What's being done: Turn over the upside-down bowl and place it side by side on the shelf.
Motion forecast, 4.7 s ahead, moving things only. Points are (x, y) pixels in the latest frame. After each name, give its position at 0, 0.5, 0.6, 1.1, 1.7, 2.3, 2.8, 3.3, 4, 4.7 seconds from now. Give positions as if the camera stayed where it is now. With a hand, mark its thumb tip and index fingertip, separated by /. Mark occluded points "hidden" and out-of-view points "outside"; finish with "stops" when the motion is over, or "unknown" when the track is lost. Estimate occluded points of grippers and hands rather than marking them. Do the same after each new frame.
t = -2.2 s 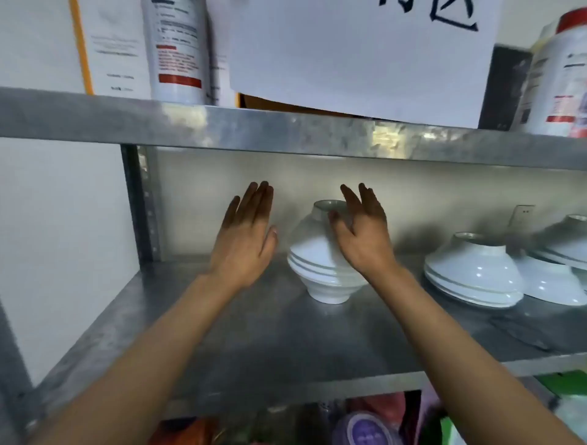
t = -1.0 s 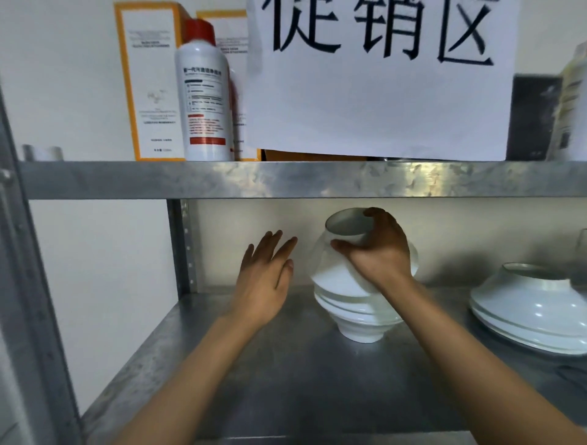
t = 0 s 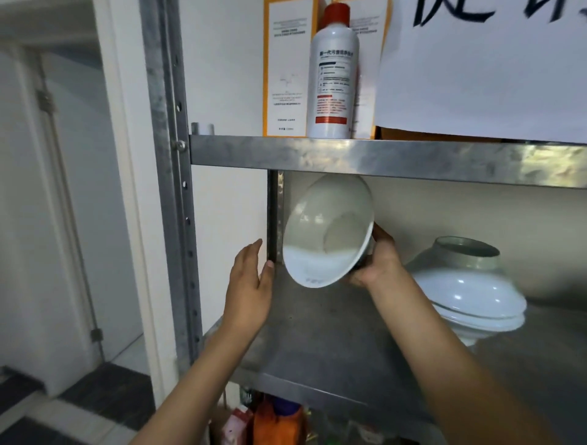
white ceramic bowl: (328, 231) (321, 243) (322, 243) (320, 254) (306, 275) (303, 265) (304, 263) (301, 259) stops
white ceramic bowl: (466, 278) (466, 278) (466, 278) (466, 278) (466, 278) (466, 278) (466, 278) (466, 278) (476, 294) (403, 280)
left hand: (267, 261)/(258, 238) (291, 275)/(293, 291) (294, 278)/(295, 290) (276, 259)/(282, 267) (274, 273)/(277, 279) (279, 264)/(280, 274) (282, 260)/(283, 276) (335, 259)/(334, 261) (376, 297)/(377, 283) (330, 271)/(322, 264)
right hand: (359, 216)/(337, 222) (350, 231)/(317, 242) (350, 233)/(316, 243) (372, 256)/(363, 249) (375, 240)/(386, 205) (388, 240)/(397, 207) (401, 240)/(407, 210) (429, 253)/(442, 229) (457, 260)/(468, 254) (381, 264)/(384, 254)

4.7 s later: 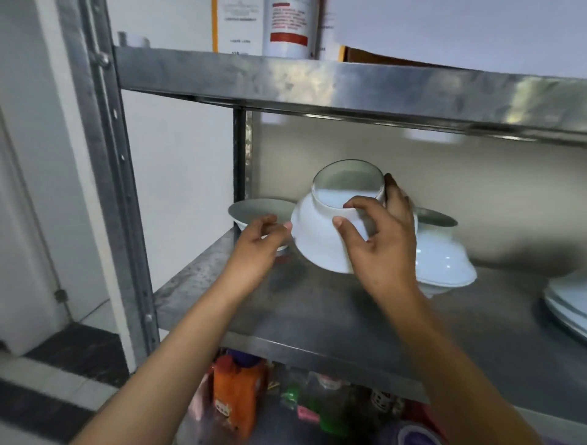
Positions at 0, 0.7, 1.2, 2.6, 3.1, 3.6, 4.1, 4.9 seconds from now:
white ceramic bowl: (347, 218) (262, 229) (255, 241) (249, 267) (237, 267) stops
white ceramic bowl: (437, 250) (437, 250) (437, 250) (437, 250) (437, 250) (437, 250) (428, 247) (453, 230)
left hand: (288, 224)/(282, 218) (223, 218)/(222, 223) (236, 281)/(204, 198) (217, 308)/(230, 269) (330, 299)/(327, 246) (383, 234)/(375, 214) (378, 235)/(368, 216) (424, 202)/(378, 197)
right hand: (340, 217)/(344, 206) (246, 264)/(247, 253) (326, 258)/(337, 221) (322, 277)/(338, 254) (376, 267)/(377, 238) (443, 231)/(465, 210) (427, 232)/(438, 223) (436, 244)/(461, 233)

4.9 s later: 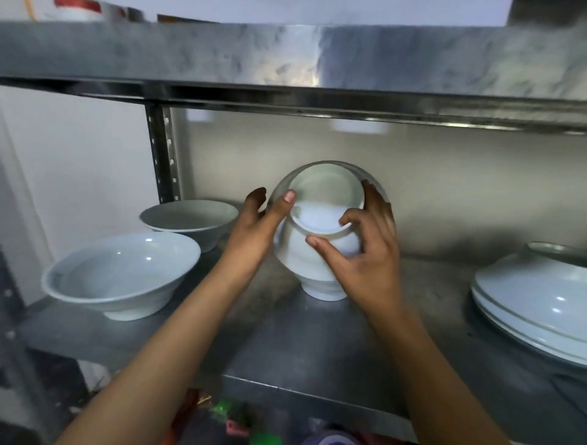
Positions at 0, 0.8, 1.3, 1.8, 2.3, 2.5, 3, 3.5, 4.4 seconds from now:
white ceramic bowl: (327, 218) (282, 187) (272, 202) (273, 222) (275, 233) (278, 231) stops
white ceramic bowl with lettering: (323, 289) (323, 289) (322, 263) (338, 266) (345, 269) (344, 269) (344, 268) (347, 269) (259, 284)
left hand: (292, 189)/(272, 188) (280, 218)/(226, 156) (272, 227)/(245, 180) (256, 251)/(254, 207) (248, 259)/(257, 228) (246, 273)/(259, 237) (283, 248)/(285, 220) (324, 277)/(331, 262) (205, 291)/(202, 262)
right hand: (314, 236)/(340, 222) (326, 236)/(350, 187) (348, 260)/(347, 243) (380, 263)/(365, 247) (384, 253)/(372, 252) (386, 252)/(377, 256) (388, 245)/(382, 238) (393, 251)/(386, 251) (298, 268)/(306, 267)

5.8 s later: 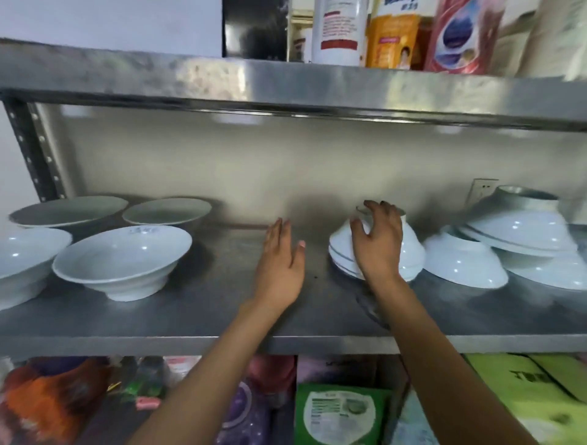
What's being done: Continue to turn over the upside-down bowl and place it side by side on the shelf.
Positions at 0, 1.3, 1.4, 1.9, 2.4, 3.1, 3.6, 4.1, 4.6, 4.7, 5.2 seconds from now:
white ceramic bowl with lettering: (376, 239) (380, 207) (373, 208) (357, 215) (319, 198) (286, 238) (283, 234) (276, 228) (269, 221) (266, 220) (272, 217)
left hand: (300, 240)/(285, 218) (341, 231)/(319, 213) (337, 223)/(313, 213) (315, 219)/(314, 221) (313, 221)/(265, 201) (275, 260)/(267, 220) (264, 264)/(266, 218) (260, 256)/(277, 231) (253, 246)/(263, 216) (252, 245)/(258, 214) (279, 238)/(271, 211)
right hand: (356, 218)/(364, 205) (364, 219)/(379, 216) (354, 226)/(367, 222) (335, 237)/(349, 222) (352, 239)/(371, 201) (368, 246)/(372, 219) (372, 246)/(372, 224) (380, 244)/(383, 232) (377, 240)/(382, 229) (378, 239)/(384, 228) (378, 237)/(391, 229)

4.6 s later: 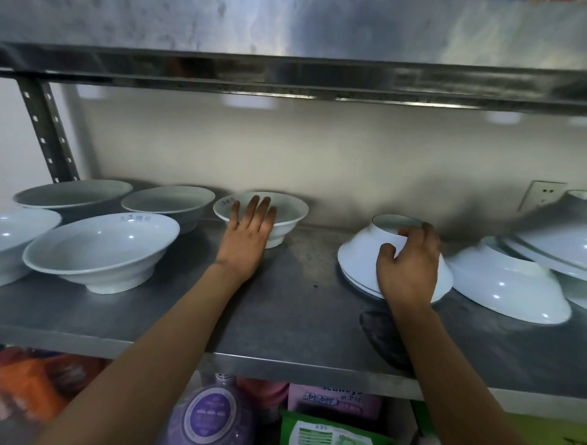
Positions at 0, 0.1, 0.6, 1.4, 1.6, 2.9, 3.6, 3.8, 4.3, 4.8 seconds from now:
white ceramic bowl with lettering: (393, 257) (393, 257) (393, 257) (390, 254) (388, 252) (378, 222) (344, 190) (309, 164) (257, 241) (243, 265)
left hand: (249, 242)/(264, 210) (250, 241)/(258, 207) (277, 236)/(271, 205) (328, 224)/(319, 209) (329, 221)/(322, 209) (346, 211)/(335, 215) (325, 211)/(302, 194) (317, 214)/(245, 157) (260, 274)/(245, 207) (226, 296)/(238, 249)
right hand: (394, 248)/(401, 234) (395, 246)/(403, 233) (395, 244)/(414, 236) (390, 241)/(408, 233) (386, 240)/(405, 232) (366, 240)/(384, 212) (429, 226)/(429, 210) (403, 229)/(402, 218) (367, 246)/(373, 229) (364, 256)/(371, 244)

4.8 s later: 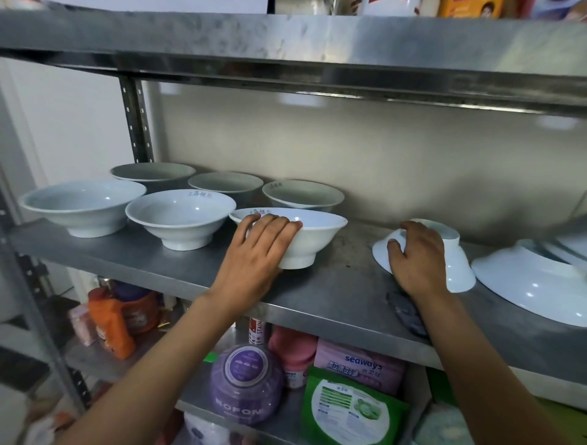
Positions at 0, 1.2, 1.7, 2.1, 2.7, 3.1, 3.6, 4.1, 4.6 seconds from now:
white ceramic bowl: (426, 256) (422, 252) (429, 250) (425, 249) (449, 226) (442, 222) (431, 199) (432, 215) (404, 222)
left hand: (274, 259)/(289, 219) (405, 260)/(402, 241) (393, 216)/(392, 226) (397, 214)/(399, 221) (419, 203)/(395, 212) (412, 203)/(390, 210) (424, 211)/(367, 185) (410, 241)/(420, 191) (385, 246)/(417, 210)
right hand: (396, 240)/(404, 232) (426, 245)/(447, 227) (430, 243)/(444, 232) (429, 242)/(441, 236) (440, 232)/(456, 224) (428, 233)/(443, 225) (429, 234)/(481, 204) (445, 264)/(472, 235) (449, 265)/(484, 243)

